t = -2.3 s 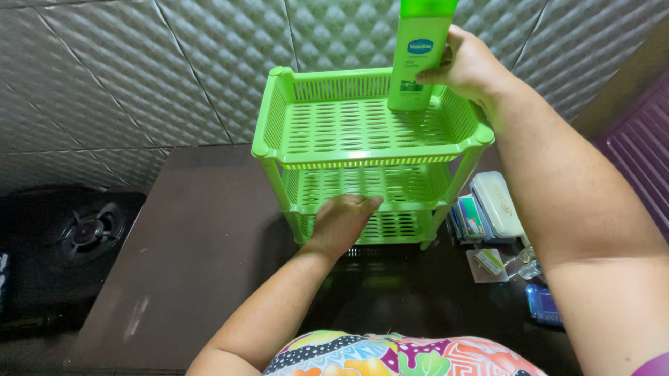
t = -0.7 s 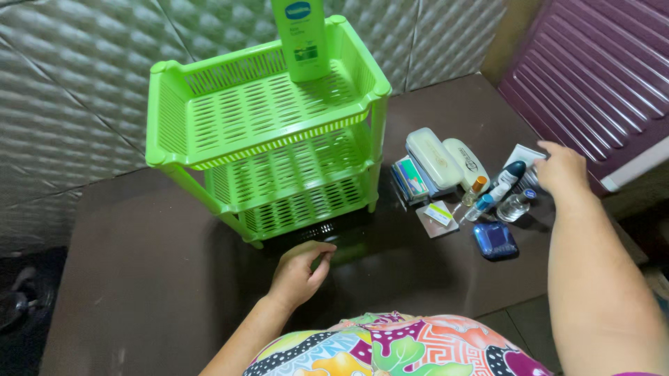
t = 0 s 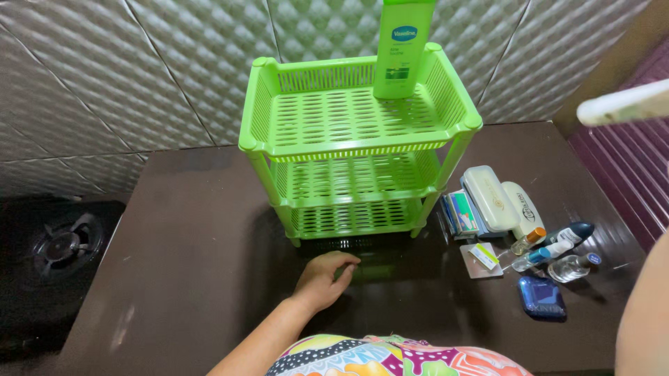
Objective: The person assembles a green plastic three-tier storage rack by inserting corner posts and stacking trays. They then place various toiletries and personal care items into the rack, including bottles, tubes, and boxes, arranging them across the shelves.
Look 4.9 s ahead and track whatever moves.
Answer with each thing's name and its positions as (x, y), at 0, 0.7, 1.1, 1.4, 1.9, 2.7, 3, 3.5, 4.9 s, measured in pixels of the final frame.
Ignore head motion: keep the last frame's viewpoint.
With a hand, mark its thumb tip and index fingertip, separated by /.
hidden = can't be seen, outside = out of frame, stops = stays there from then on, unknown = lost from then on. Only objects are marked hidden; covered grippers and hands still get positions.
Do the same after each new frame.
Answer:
white foot cream tube: (632, 103) (421, 61) (415, 61) stops
slim perfume bottle with teal cap: (530, 260) (530, 260) (530, 260) (530, 260) (529, 256) (550, 131) (442, 72) (424, 87) (423, 83)
left hand: (352, 268)/(356, 261) (329, 273)/(332, 266) (336, 276)/(340, 268) (349, 275)/(354, 267) (356, 280)/(359, 272) (348, 284)/(351, 277) (335, 285)/(338, 277) (333, 285)/(337, 277) (348, 290)/(351, 284)
right hand: (630, 113)/(634, 104) (438, 40)/(443, 23) (578, 94)/(583, 81) (552, 233)/(564, 219) (522, 257)/(540, 247) (553, 142)/(574, 135) (445, 72)/(461, 43) (423, 84)/(441, 53) (518, 241)/(526, 235)

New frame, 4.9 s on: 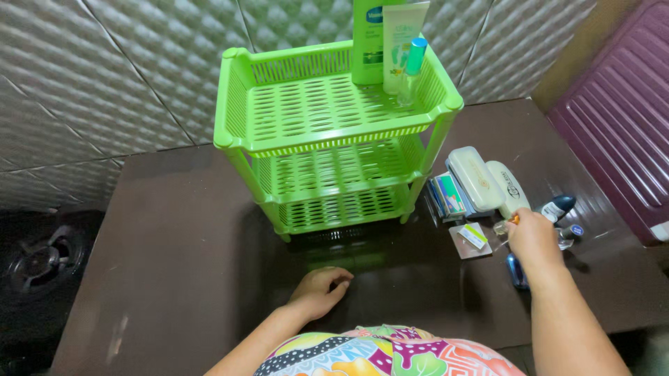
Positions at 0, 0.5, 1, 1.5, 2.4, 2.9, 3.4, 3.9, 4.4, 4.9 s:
slim perfume bottle with orange cap: (506, 225) (497, 62) (413, 86) (411, 79) stops
round glass bottle with silver cap: (568, 237) (568, 237) (568, 237) (568, 237) (556, 236) (618, 172) (347, 56) (358, 81) (346, 69) (346, 69)
left hand: (346, 285)/(349, 278) (346, 286)/(348, 278) (329, 289)/(332, 280) (337, 284)/(341, 273) (348, 285)/(351, 277) (352, 284)/(355, 276) (342, 283)/(344, 273) (336, 288)/(338, 278) (337, 286)/(341, 277) (342, 287)/(345, 280)
right hand: (509, 221)/(516, 215) (522, 73)/(534, 49) (417, 77)/(433, 49) (599, 120)/(607, 106) (538, 241)/(570, 232) (608, 188)/(614, 179) (341, 73)/(348, 4) (364, 65)/(351, 21) (476, 215)/(474, 205) (522, 227)/(535, 209)

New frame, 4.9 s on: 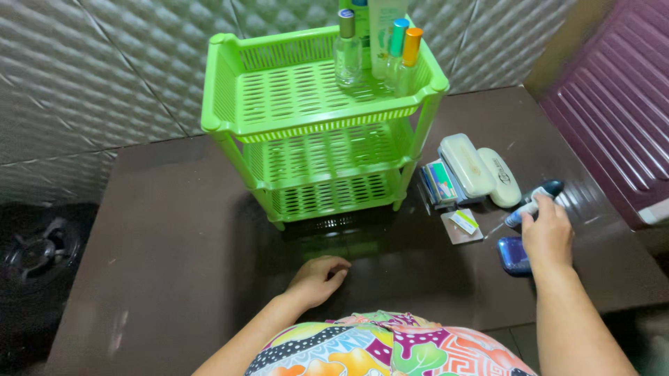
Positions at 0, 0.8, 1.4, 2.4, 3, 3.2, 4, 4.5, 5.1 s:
slim white and blue spray bottle: (526, 211) (410, 37) (370, 63) (365, 35) stops
dark teal Rexona deodorant: (546, 192) (546, 192) (546, 192) (544, 195) (580, 73) (424, 45) (365, 64) stops
tiny yellow-green and white box: (464, 221) (464, 221) (464, 221) (464, 221) (464, 221) (464, 221) (464, 221) (465, 217) (426, 232)
left hand: (344, 273)/(347, 266) (336, 270)/(338, 265) stops
right hand: (522, 214)/(535, 196) (435, 35)/(437, 6) (371, 34)/(370, 6) (544, 192)/(560, 175) (581, 105)/(619, 73) (444, 49)/(464, 18) (405, 81)/(416, 49) (463, 216)/(467, 199) (427, 243)/(430, 226)

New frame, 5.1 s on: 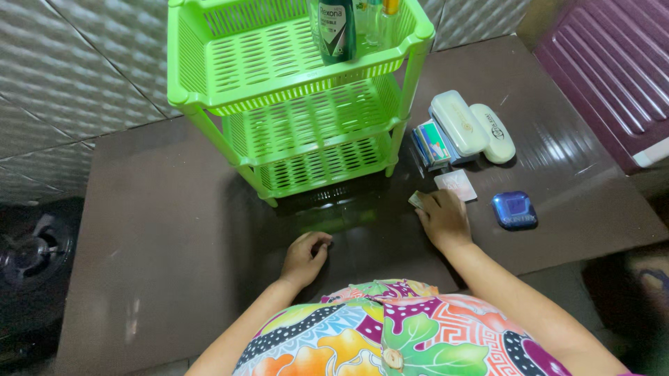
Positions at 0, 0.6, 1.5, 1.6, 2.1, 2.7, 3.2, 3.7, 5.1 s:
flat pale pink square compact: (456, 186) (451, 188) (259, 124) (259, 123) (257, 125) (264, 116) stops
shiny dark blue compact case: (514, 210) (514, 210) (514, 210) (514, 210) (514, 210) (508, 207) (499, 203) (310, 150) (264, 128)
left hand: (325, 247)/(328, 239) (325, 243)/(327, 237) (313, 241)/(316, 234) (312, 241)/(315, 234) (314, 243)/(316, 235) (312, 243)/(315, 237) (313, 244)/(315, 238) (313, 238)/(315, 232) (294, 173)/(290, 147)
right hand: (420, 210)/(422, 193) (445, 199)/(451, 174) (253, 116)/(268, 100) (253, 125)/(267, 95) (247, 134)/(260, 105) (495, 199)/(517, 179) (488, 205)/(506, 182) (320, 173)/(311, 131) (280, 149)/(251, 119)

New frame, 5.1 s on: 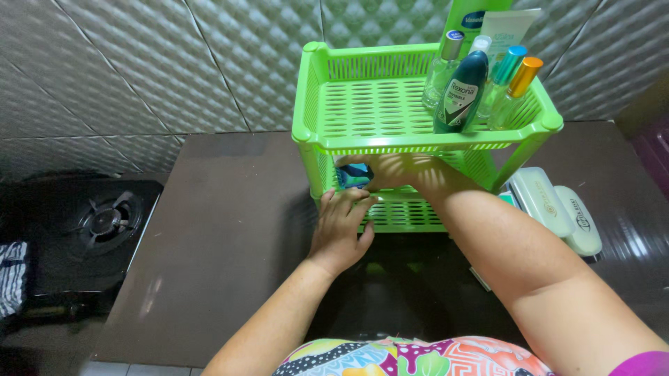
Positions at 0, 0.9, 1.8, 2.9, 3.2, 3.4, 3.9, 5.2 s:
green, blue and white flat box: (507, 200) (507, 200) (507, 200) (507, 213) (505, 209) (505, 213) (497, 244) hidden
left hand: (371, 223)/(375, 198) (371, 223)/(375, 199) (370, 224)/(374, 200) (368, 225)/(372, 195) (368, 228)/(373, 196) (367, 228)/(371, 197) (390, 226)/(394, 196) (439, 123)/(425, 111)
right hand: (361, 195)/(339, 159) (359, 195)/(342, 167) (364, 181)/(361, 166) (506, 238)/(526, 215) (494, 234)/(506, 215) (505, 234)/(514, 219) (516, 273)/(519, 247) (432, 119)/(429, 106)

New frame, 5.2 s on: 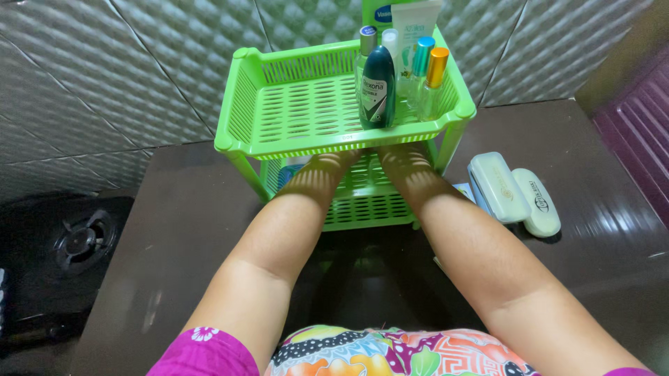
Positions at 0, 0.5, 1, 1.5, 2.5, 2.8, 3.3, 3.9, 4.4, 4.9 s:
tiny yellow-green and white box: (446, 265) (446, 265) (446, 265) (446, 265) (446, 265) (446, 265) (442, 258) (438, 258) (396, 268) (337, 167)
blue and white box with yellow graphic: (463, 192) (463, 192) (461, 200) (452, 205) (399, 223) (365, 160) (388, 155) (389, 166) stops
left hand: (381, 121)/(369, 111) (376, 123)/(367, 113) (368, 184)/(361, 159) (360, 189)/(355, 171) (376, 236)/(376, 197) (351, 178)/(335, 156) (376, 171)/(365, 145) (376, 220)/(376, 200) (387, 276)/(390, 251) (346, 184)/(327, 172)
right hand: (375, 118)/(372, 105) (440, 201)/(431, 187) (444, 224)/(465, 209) (453, 225)/(465, 211) (429, 245)/(424, 212) (448, 245)/(445, 226) (448, 269)/(446, 255) (438, 271)/(435, 247) (397, 278)/(396, 259) (429, 276)/(424, 260)

